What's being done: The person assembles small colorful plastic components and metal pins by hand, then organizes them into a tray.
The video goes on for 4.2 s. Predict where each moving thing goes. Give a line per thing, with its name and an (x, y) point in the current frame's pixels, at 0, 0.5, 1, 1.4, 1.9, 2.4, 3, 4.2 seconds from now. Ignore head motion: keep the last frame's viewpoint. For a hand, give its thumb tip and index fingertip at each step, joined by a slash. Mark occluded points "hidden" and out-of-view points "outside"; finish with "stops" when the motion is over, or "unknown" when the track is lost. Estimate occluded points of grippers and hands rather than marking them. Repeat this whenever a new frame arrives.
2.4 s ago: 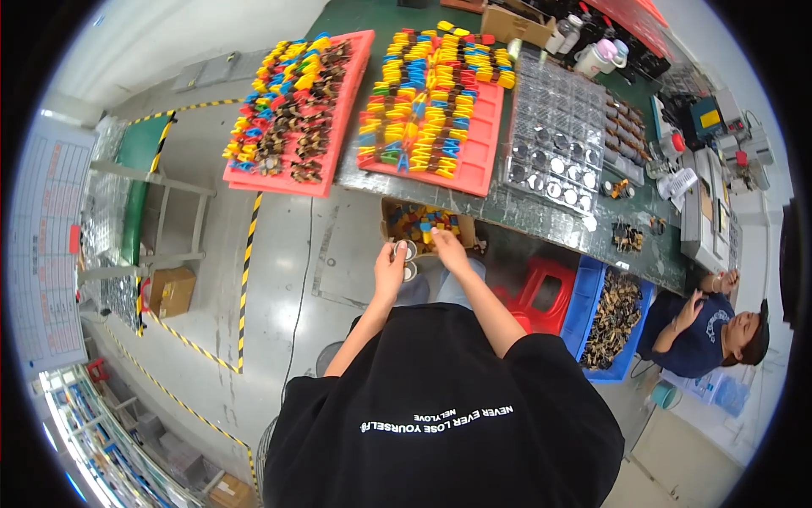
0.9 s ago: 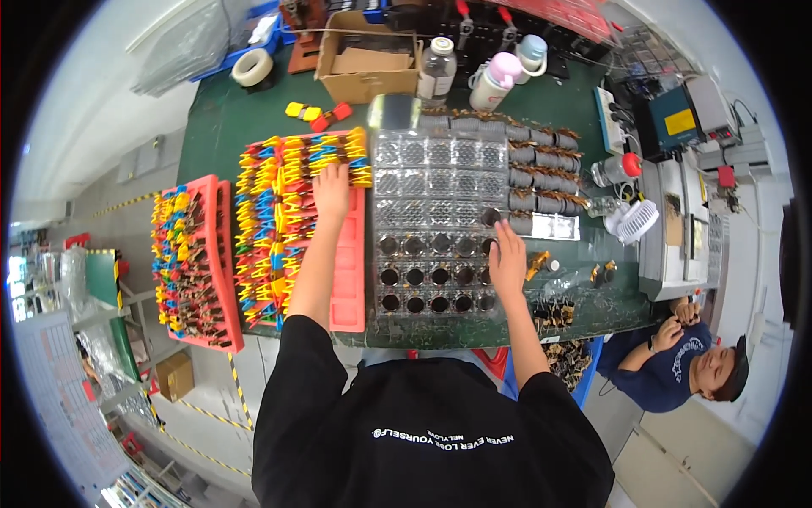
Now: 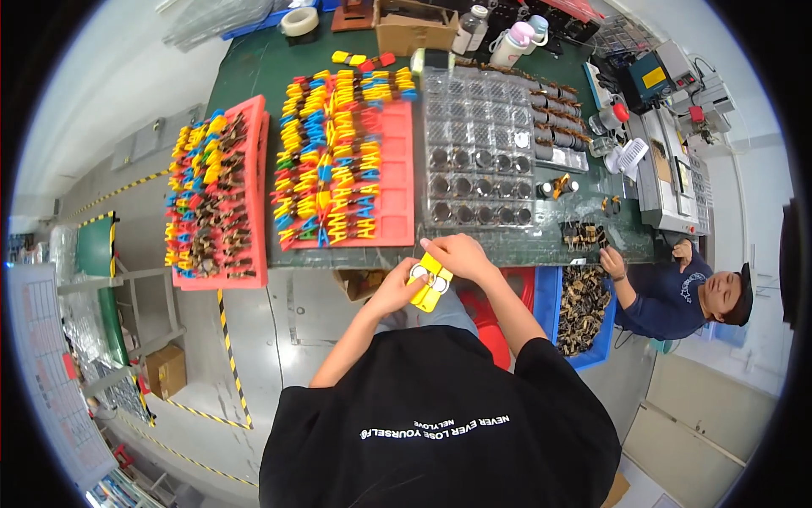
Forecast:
round metal-rimmed disc: (439, 284) (392, 338) (342, 327) (362, 322) (354, 325) (398, 303) (502, 142) (505, 137)
round metal-rimmed disc: (420, 274) (377, 335) (350, 309) (367, 307) (344, 310) (396, 288) (475, 135) (485, 137)
pair of yellow clips: (435, 265) (412, 294) hidden hidden hidden hidden hidden hidden
pair of yellow clips: (425, 298) (384, 352) (366, 320) (385, 309) (392, 296) hidden hidden hidden
left hand: (428, 276)/(427, 266) (394, 338)/(391, 334) (352, 314)/(352, 312) (371, 309)/(367, 312) (346, 307)/(349, 318) (398, 287)/(394, 291) (479, 143)/(479, 135) (455, 171)/(438, 152)
right hand: (424, 243)/(435, 255) (407, 274)/(412, 287) (384, 289)/(374, 302) (395, 288)/(387, 295) (395, 277)/(400, 287) (407, 282)/(406, 277) (504, 156)/(504, 145) (468, 143)/(465, 139)

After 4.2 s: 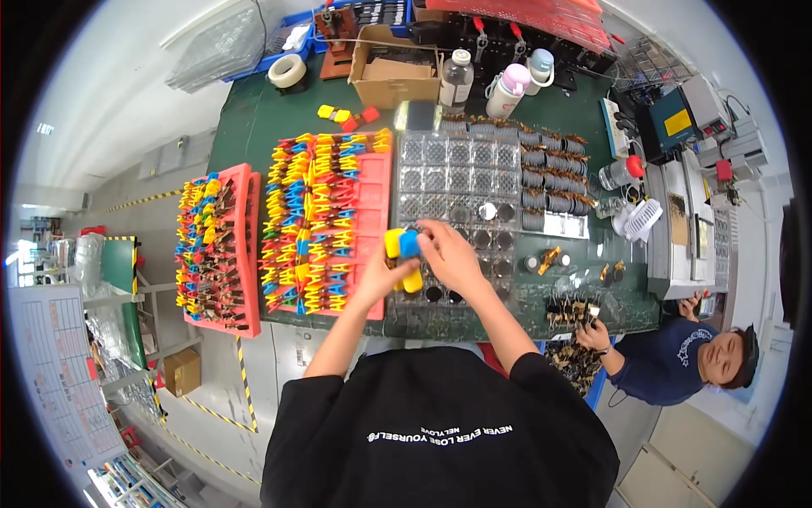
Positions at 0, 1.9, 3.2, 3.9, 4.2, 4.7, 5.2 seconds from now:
pair of yellow clips: (410, 278) (333, 371) (366, 342) hidden hidden hidden hidden
round metal-rimmed disc: hidden (308, 376) (326, 372) (417, 326) (443, 239) (434, 208) (437, 208)
round metal-rimmed disc: hidden (312, 366) (322, 359) (399, 341) (406, 239) (412, 206) (412, 208)
left hand: (416, 262)/(403, 238) (315, 367)/(319, 361) (317, 355)/(324, 357) (398, 330)/(408, 334) (400, 242)/(402, 230) (404, 231)/(418, 212) (362, 154)/(363, 141)
right hand: (422, 242)/(425, 230) (347, 350)/(339, 356) (355, 328)/(378, 326) (425, 316)/(423, 317) (454, 234)/(450, 234) (445, 226)/(445, 214) (458, 222)/(459, 210)

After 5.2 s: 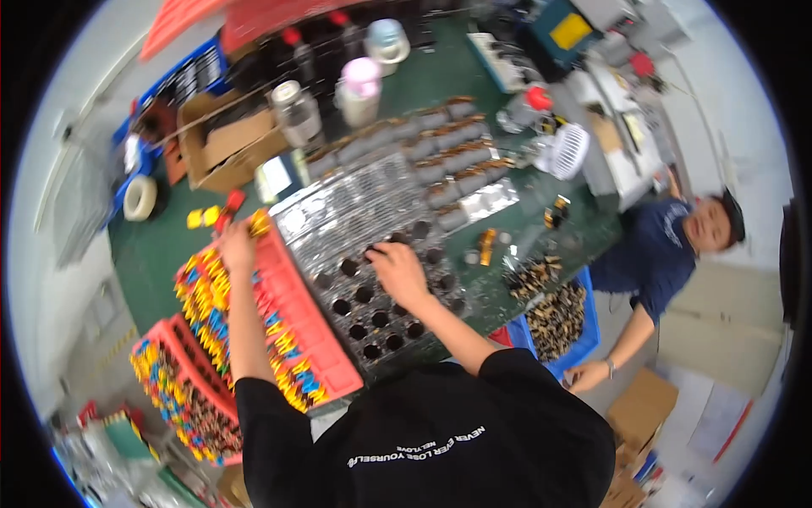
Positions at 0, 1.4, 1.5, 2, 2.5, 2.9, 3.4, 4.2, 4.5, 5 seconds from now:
pair of yellow clips: hidden (369, 448) (369, 431) hidden hidden hidden hidden hidden hidden hidden
blue and yellow clips: hidden (376, 468) (372, 468) (350, 439) (369, 434) (370, 436) (373, 437) hidden hidden hidden
round metal-rimmed disc: hidden (365, 455) (359, 455) (334, 435) (354, 430) (357, 429) (358, 435) (344, 429) (349, 412) (363, 307)
round metal-rimmed disc: hidden (383, 441) (376, 441) hidden hidden hidden hidden (360, 422) (364, 406) (417, 299)
left hand: (252, 238)/(245, 224) (382, 462)/(379, 452) (376, 461)/(373, 453) (331, 438)/(339, 429) (353, 434)/(357, 426) (351, 432)/(361, 428) (357, 438)/(363, 433) (341, 431)/(349, 426) (345, 414)/(354, 416) (364, 311)/(363, 303)
right hand: (378, 266)/(372, 254) (355, 441)/(371, 436) (358, 424)/(370, 418) (352, 409)/(353, 416) (373, 428)/(375, 422) (375, 432)/(377, 427) (374, 429)/(381, 427) (351, 419)/(358, 411) (362, 426)/(364, 417) (418, 312)/(420, 307)

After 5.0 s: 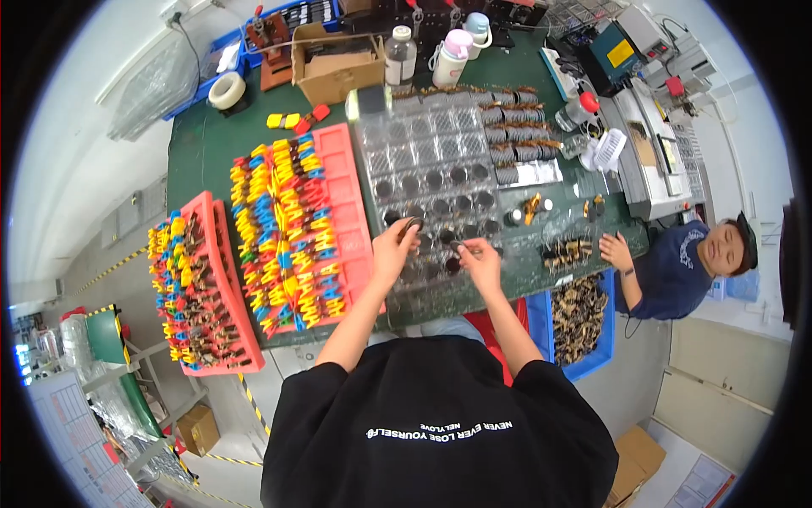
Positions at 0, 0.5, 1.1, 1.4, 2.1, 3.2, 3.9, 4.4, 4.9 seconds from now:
round metal-rimmed disc: (414, 225) (452, 151) hidden hidden hidden hidden hidden hidden hidden
round metal-rimmed disc: (458, 248) (476, 160) (466, 168) (466, 168) (466, 168) hidden hidden hidden hidden
disc with yellow clips: (283, 121) (283, 121) (296, 126) (299, 140) (312, 190) (380, 397) (374, 421) (370, 415) (337, 411)
disc with red clips: (311, 119) (311, 119) (311, 132) (278, 139) (306, 183) (383, 416) (382, 428) (378, 423) (349, 411)
left hand: (415, 227)/(415, 222) (438, 162)/(444, 146) (299, 128)/(304, 122) (265, 150)/(268, 137) (296, 172)/(312, 165) (394, 408)/(389, 398) (395, 421)/(384, 410) (389, 417)/(380, 407) (356, 402)/(354, 401)
right hand: (461, 248)/(463, 246) (481, 161)/(481, 153) (491, 171)/(490, 162) (488, 165)/(487, 160) (439, 226)/(437, 223) (389, 387)/(397, 380) (370, 396)/(392, 390) (369, 383)/(389, 386) (402, 323)/(402, 329)

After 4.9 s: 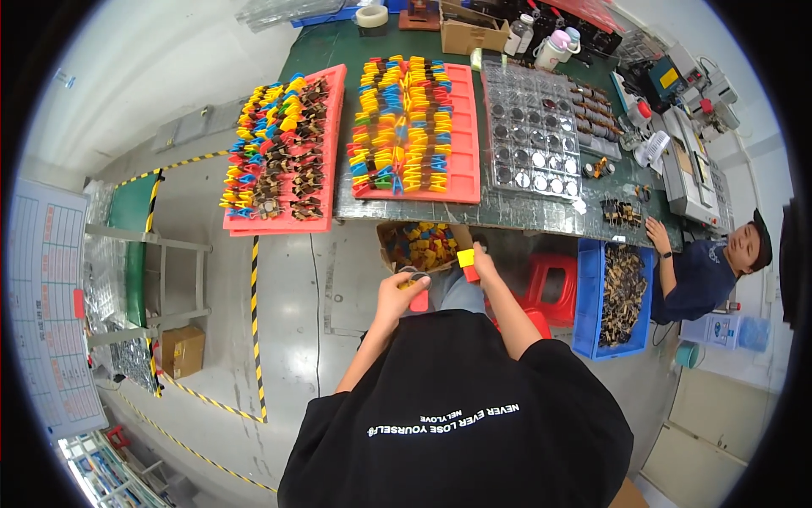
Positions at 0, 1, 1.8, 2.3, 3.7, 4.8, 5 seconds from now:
disc with yellow clips: (409, 282) (415, 274) (394, 266) (401, 264) (533, 143) hidden hidden
disc with red clips: (419, 290) (413, 267) (394, 258) (401, 255) (509, 112) hidden hidden
left hand: (429, 282)/(422, 287) (418, 264)/(416, 270) (399, 254)/(400, 262) (403, 255)/(400, 263) (509, 116)/(506, 110) (420, 192)/(422, 183) (428, 188)/(425, 174)
right hand: (473, 241)/(467, 255) (433, 242)/(432, 263) (420, 240)/(416, 258) (431, 239)/(430, 253) (538, 143)/(536, 143) (529, 129)/(527, 122) (498, 174)/(495, 165)

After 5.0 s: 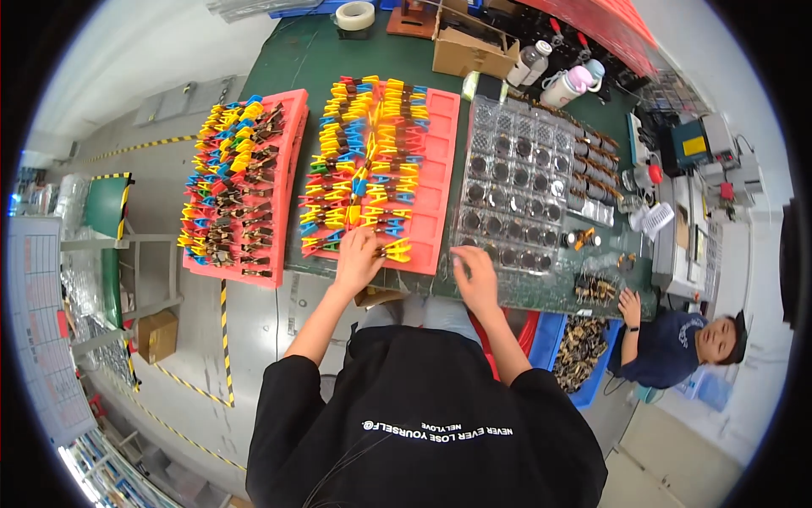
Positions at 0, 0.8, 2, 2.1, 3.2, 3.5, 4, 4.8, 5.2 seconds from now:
pair of yellow clips: (396, 250) (383, 331) hidden hidden hidden hidden hidden hidden hidden
pair of yellow clips: hidden (387, 364) (385, 326) (390, 327) hidden hidden hidden hidden hidden
round metal-rimmed disc: hidden (377, 341) (369, 315) (372, 317) (365, 309) (388, 298) (484, 169) (477, 166) (477, 166)
round metal-rimmed disc: hidden hidden hidden hidden (370, 343) (393, 331) (512, 237) (558, 157) (564, 165)
discs with blue and yellow clips: hidden hidden hidden hidden hidden hidden hidden (373, 229) (396, 229)
left hand: (382, 257)/(380, 243) (397, 353)/(386, 330) (373, 316)/(370, 317) (376, 318)/(369, 322) (366, 305)/(369, 305) (388, 292)/(390, 297) (485, 172)/(483, 160) (376, 241)/(378, 222) (400, 242)/(394, 227)
right hand: (458, 262)/(458, 250) (374, 317)/(397, 322) (400, 306)/(394, 307) (402, 307)/(396, 306) (394, 303)/(398, 298) (399, 321)/(401, 318) (506, 243)/(507, 239) (553, 169)/(557, 153) (479, 268)/(482, 252)

